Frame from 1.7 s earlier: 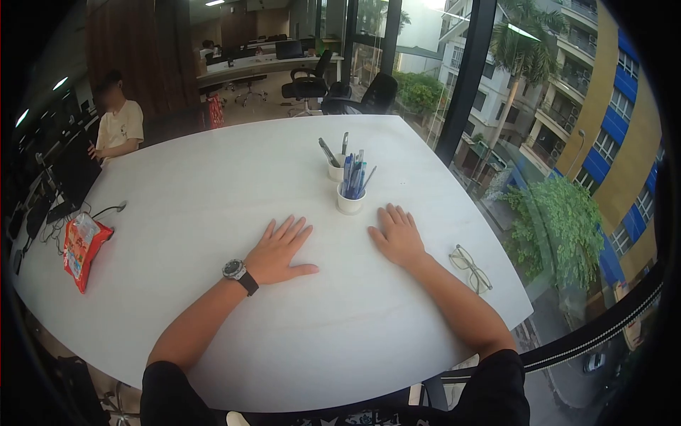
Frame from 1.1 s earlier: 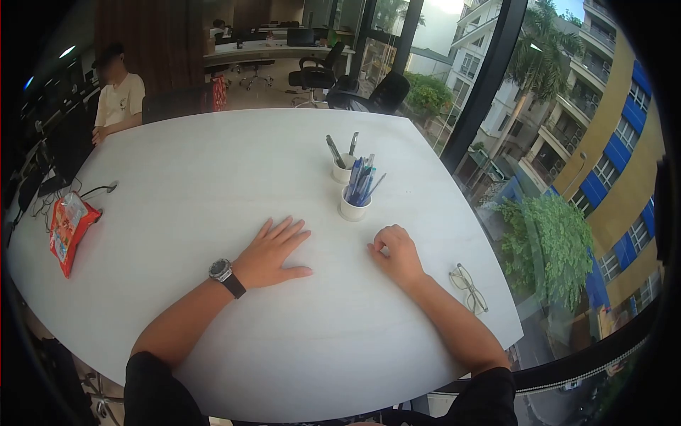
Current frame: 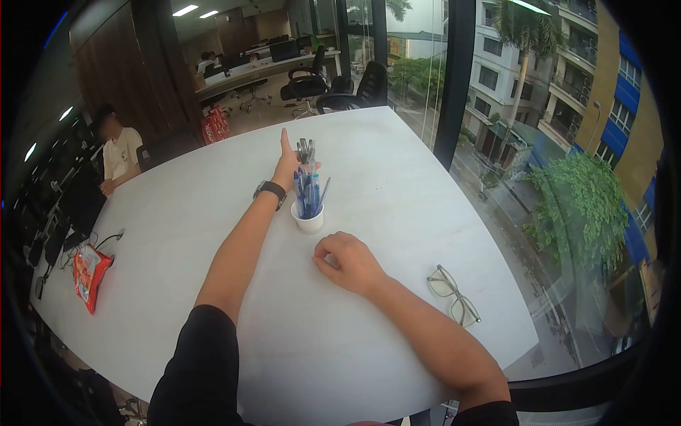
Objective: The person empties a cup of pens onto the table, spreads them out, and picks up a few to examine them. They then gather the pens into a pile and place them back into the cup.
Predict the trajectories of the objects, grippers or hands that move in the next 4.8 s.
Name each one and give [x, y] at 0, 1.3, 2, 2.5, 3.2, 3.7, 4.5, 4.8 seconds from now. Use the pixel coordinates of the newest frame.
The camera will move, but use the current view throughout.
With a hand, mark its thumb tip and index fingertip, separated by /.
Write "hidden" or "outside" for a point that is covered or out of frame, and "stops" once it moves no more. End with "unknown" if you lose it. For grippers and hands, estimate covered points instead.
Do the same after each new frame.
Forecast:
bunch of black pens: [306, 155] [218, 260] [199, 270] [199, 270] [199, 270] [199, 270] [180, 260] [186, 258]
bunch of blue pens: [309, 197] [309, 197] [309, 197] [310, 188] [243, 254] [234, 272] stops
left hand: [322, 168]/[285, 132] [257, 268]/[247, 240] [301, 220]/[276, 183] [324, 184]/[317, 180] [248, 260]/[245, 244] [246, 294]/[233, 246] [230, 297]/[215, 240] [191, 242]/[207, 232]
right hand: [320, 261]/[323, 258] [323, 261]/[325, 258] [322, 263]/[323, 260] [324, 266]/[325, 262] [324, 262]/[325, 259] [324, 264]/[327, 260] [229, 256]/[238, 236] [246, 230]/[257, 228]

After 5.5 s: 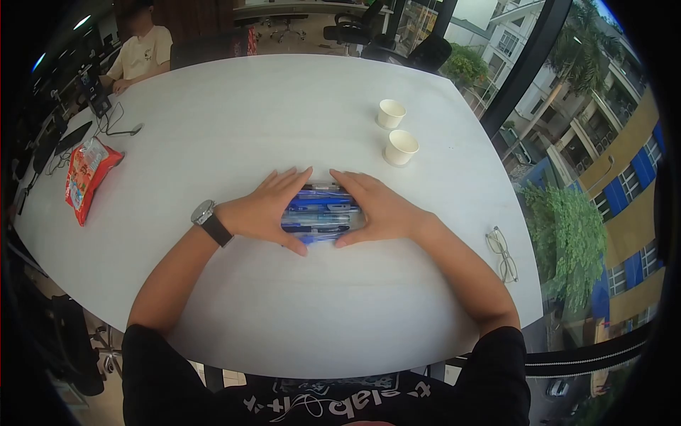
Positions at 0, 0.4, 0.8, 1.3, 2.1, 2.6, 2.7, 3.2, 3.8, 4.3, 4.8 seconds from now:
bunch of blue pens: [321, 212] [320, 247] [324, 239] [335, 252] [339, 243] [324, 256] [326, 270] [331, 278] [329, 269] stops
left hand: [303, 251]/[308, 173] [299, 262]/[315, 220] [302, 254]/[317, 220] [315, 266]/[326, 236] [318, 258]/[329, 221] [303, 291]/[304, 226] [300, 303]/[297, 242] [302, 308]/[294, 251] [317, 300]/[332, 231] [314, 282]/[318, 237] [316, 303]/[328, 237]
right hand: [341, 238]/[334, 176] [344, 258]/[325, 220] [343, 248]/[328, 218] [354, 264]/[339, 230] [356, 256]/[340, 220] [356, 271]/[349, 229] [358, 282]/[353, 236] [358, 302]/[364, 231] [337, 292]/[328, 249] [348, 282]/[344, 238] [343, 296]/[338, 238]

